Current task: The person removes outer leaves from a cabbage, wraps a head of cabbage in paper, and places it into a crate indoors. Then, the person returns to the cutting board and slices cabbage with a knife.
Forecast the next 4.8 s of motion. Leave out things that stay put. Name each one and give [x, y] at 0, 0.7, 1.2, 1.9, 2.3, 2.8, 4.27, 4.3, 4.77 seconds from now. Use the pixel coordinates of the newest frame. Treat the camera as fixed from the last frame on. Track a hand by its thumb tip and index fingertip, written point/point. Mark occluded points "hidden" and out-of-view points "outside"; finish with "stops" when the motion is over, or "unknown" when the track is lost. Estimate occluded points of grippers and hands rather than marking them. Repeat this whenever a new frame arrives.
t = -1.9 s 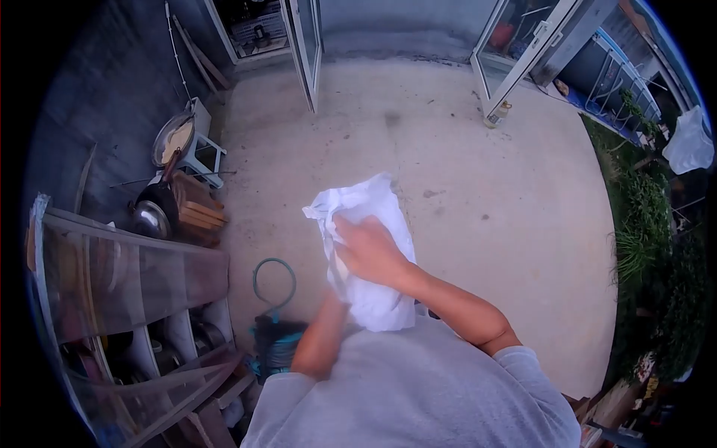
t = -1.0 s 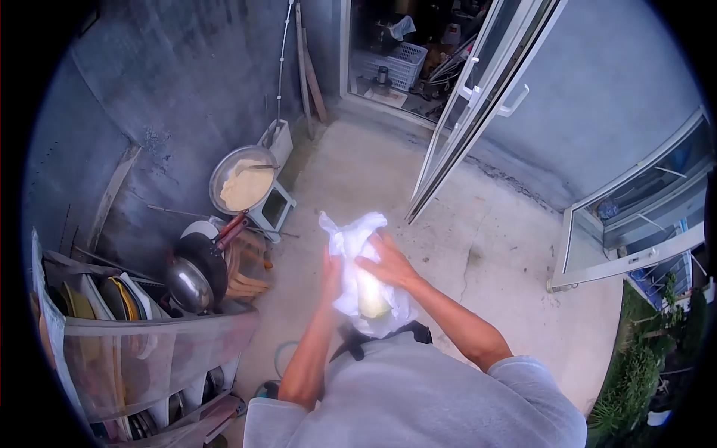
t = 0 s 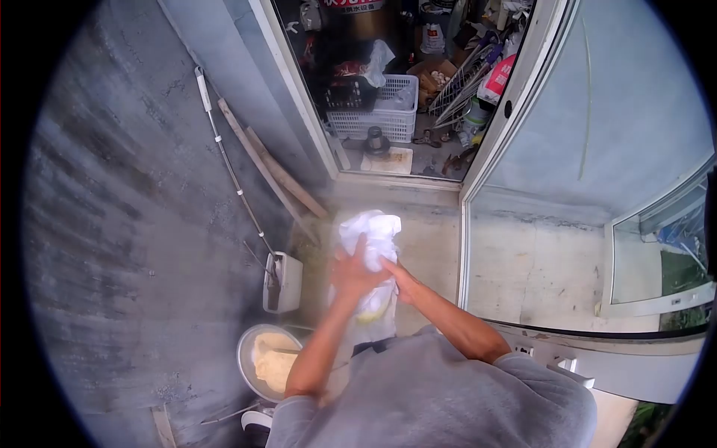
cabbage head wrapped in white paper: [369, 262] [417, 111] [434, 67] [411, 45] [379, 40] [350, 49] [346, 81] stops
left hand: [388, 275]/[360, 236] [403, 87]/[393, 86] [423, 34]/[415, 40] [397, 20]/[389, 27] [364, 16]/[353, 27] [345, 34]/[332, 36] [328, 90]/[317, 95] [329, 95]/[319, 101] [328, 90]/[326, 95]
right hand: [379, 256]/[372, 257] [432, 92]/[419, 97] [449, 57]/[434, 67] [421, 31]/[416, 46] [388, 29]/[379, 41] [350, 33]/[344, 41] [372, 55]/[374, 57] [377, 58]/[379, 60] [373, 73]/[374, 76]

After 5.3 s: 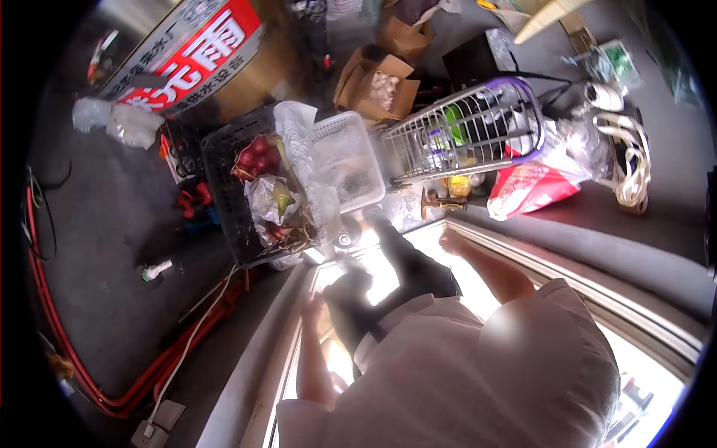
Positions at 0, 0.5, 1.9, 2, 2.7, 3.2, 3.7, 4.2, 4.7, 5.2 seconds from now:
left hand: [315, 293]/[312, 293] [333, 283]/[329, 278] [474, 369]/[474, 366] [473, 372]/[472, 368] [526, 401]/[527, 398] [514, 405]/[514, 403] [528, 410]/[527, 408] [535, 433]/[535, 431] [547, 433]/[546, 431] [547, 432]/[547, 431]
right hand: [438, 244]/[438, 245] [445, 346]/[443, 345] [441, 416]/[439, 414] [438, 414]/[436, 412] [462, 428]/[461, 426] [475, 440]/[474, 439] [489, 437]/[488, 437] [501, 442]/[500, 441] [536, 444]/[534, 444] [538, 439]/[537, 438]

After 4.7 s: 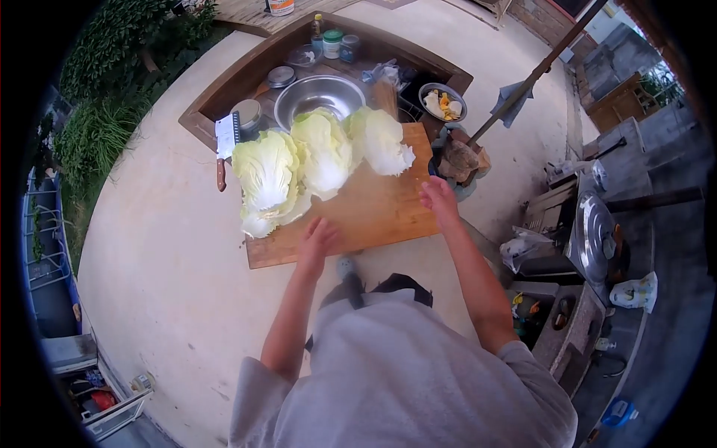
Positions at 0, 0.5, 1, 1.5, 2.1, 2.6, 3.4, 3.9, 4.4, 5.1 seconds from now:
stack of small pale cabbage leaves: [380, 141] [385, 140] [424, 135] [397, 160] [422, 159] [422, 161] [422, 164] [403, 169] [373, 158] [378, 160]
single pale cabbage leaf: [324, 153] [327, 151] [357, 162] hidden hidden hidden hidden hidden hidden hidden
large green-tipped cabbage leaves: [318, 134] [318, 134] [318, 134] [318, 134] [327, 141] [333, 127] [271, 172] stops
cleaver with wooden handle: [226, 139] [226, 139] [226, 139] [226, 139] [226, 139] [226, 139] [226, 139] [207, 133] [223, 111] [424, 117]
black slotted blade guard: [236, 128] [236, 128] [236, 128] [236, 128] [236, 128] [236, 128] [237, 131] [217, 127] [221, 89] [408, 111]
left hand: [320, 219]/[322, 216] [329, 184]/[330, 182] [362, 195]/[356, 184] [385, 200]/[377, 181] [332, 165]/[326, 166] [318, 155]/[315, 148] [224, 170]/[211, 175] [203, 169]/[202, 170] [241, 173]/[250, 164] [435, 174]/[449, 180]
right hand: [425, 183]/[428, 179] [401, 162]/[402, 155] [411, 173]/[408, 156] [399, 189]/[398, 181] [417, 183]/[416, 173] unknown

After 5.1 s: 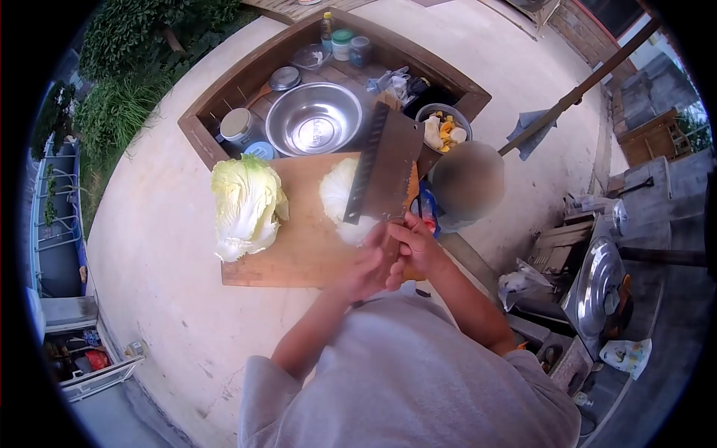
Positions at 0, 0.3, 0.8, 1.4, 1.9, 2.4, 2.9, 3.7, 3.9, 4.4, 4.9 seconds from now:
cleaver with wooden handle: [388, 170] [412, 175] [391, 191] [429, 214] [428, 222] [444, 227] [457, 227] [451, 226] [447, 228] [425, 229] [418, 230]
black slotted blade guard: [366, 164] [387, 175] [329, 197] [201, 151] [214, 157] [217, 146] stops
left hand: [380, 251]/[403, 255] [350, 227]/[365, 221] [326, 210]/[327, 227] [208, 160]/[210, 167] [223, 136]/[220, 137] [328, 151]/[325, 154] [331, 150]/[329, 149] [339, 152]/[326, 154] [337, 154]/[325, 155] [328, 153]/[324, 156] [323, 145]/[321, 145]
right hand: [394, 227]/[378, 226] [416, 226]/[418, 231] [405, 239]/[408, 239] [419, 257]/[425, 257] [416, 262]/[420, 264] [429, 262]/[432, 266] [436, 265]/[440, 268] [433, 263]/[436, 265] [428, 264]/[431, 265] [409, 263]/[414, 261] [400, 263]/[406, 258]

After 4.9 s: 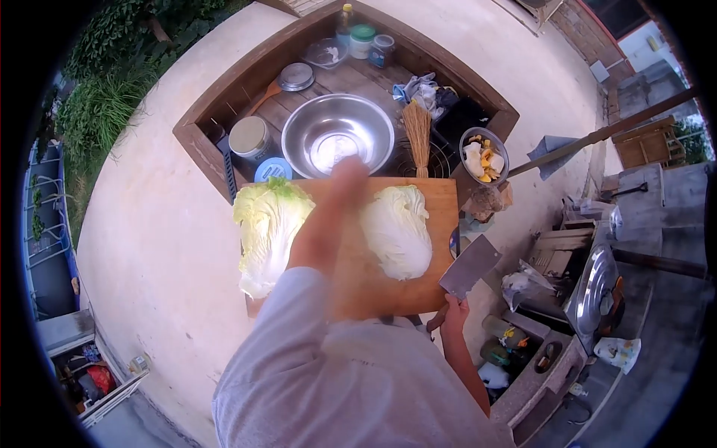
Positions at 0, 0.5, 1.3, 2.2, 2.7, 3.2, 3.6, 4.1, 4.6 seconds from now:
stack of small pale cabbage leaves: [397, 232] [397, 232] [391, 233] [381, 264] [373, 257] [382, 261] [375, 254] [376, 259] [367, 262]
cleaver with wooden handle: [469, 269] [464, 272] [443, 243] [448, 258] [439, 264] [437, 263] [450, 254] [414, 258] [425, 235]
left hand: [363, 171]/[359, 169] [365, 177]/[356, 172] [378, 245]/[361, 236] [393, 289]/[376, 247] [383, 282]/[355, 243] [384, 288]/[383, 248] [378, 284]/[380, 251] [372, 286]/[379, 253] [366, 286]/[364, 253]
right hand: [448, 296]/[451, 290] [441, 300]/[446, 293] [444, 282]/[449, 280] [461, 293]/[464, 292] [449, 297]/[452, 296] [447, 296]/[446, 293] [458, 289]/[464, 287] [438, 288]/[446, 285] [444, 275]/[445, 265]

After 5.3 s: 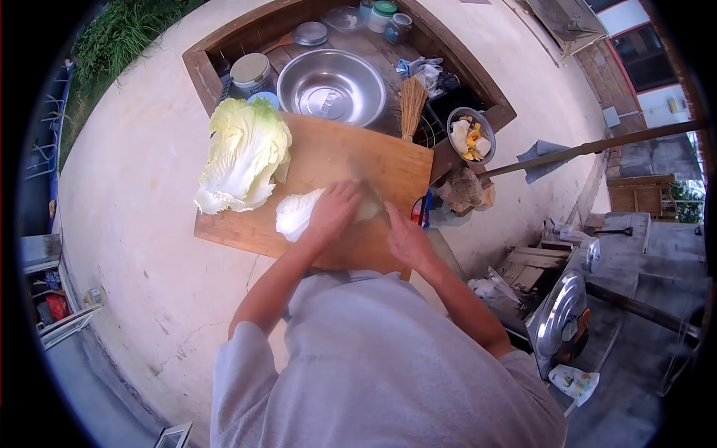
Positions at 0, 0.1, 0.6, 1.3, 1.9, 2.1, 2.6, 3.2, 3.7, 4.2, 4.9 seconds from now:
stack of small pale cabbage leaves: [322, 208] [321, 209] [318, 208] [318, 209] [318, 209] [317, 209] [315, 210] [313, 210] [313, 211] [308, 209] [306, 209]
cleaver with wooden handle: [371, 188] [367, 188] [356, 170] [364, 179] [365, 182] [355, 177] [353, 179] [356, 185] [358, 190] [349, 180] [346, 191]
left hand: [353, 209]/[357, 190] [352, 211]/[360, 197] [359, 205]/[360, 196] [361, 202]/[361, 193] [361, 202]/[359, 197] [361, 204]/[360, 197] [358, 205]/[358, 198] [354, 202]/[354, 199] [354, 203]/[352, 201] [348, 207]/[350, 202] [343, 207]/[346, 203]
right hand: [392, 232]/[389, 212] [396, 231]/[390, 207] [381, 205]/[382, 197] [391, 215]/[393, 205] [393, 220]/[396, 210] [383, 213]/[385, 208] [380, 218]/[383, 207] [382, 222]/[385, 212] [382, 223]/[386, 215] [374, 216]/[378, 210] [375, 223]/[376, 217]

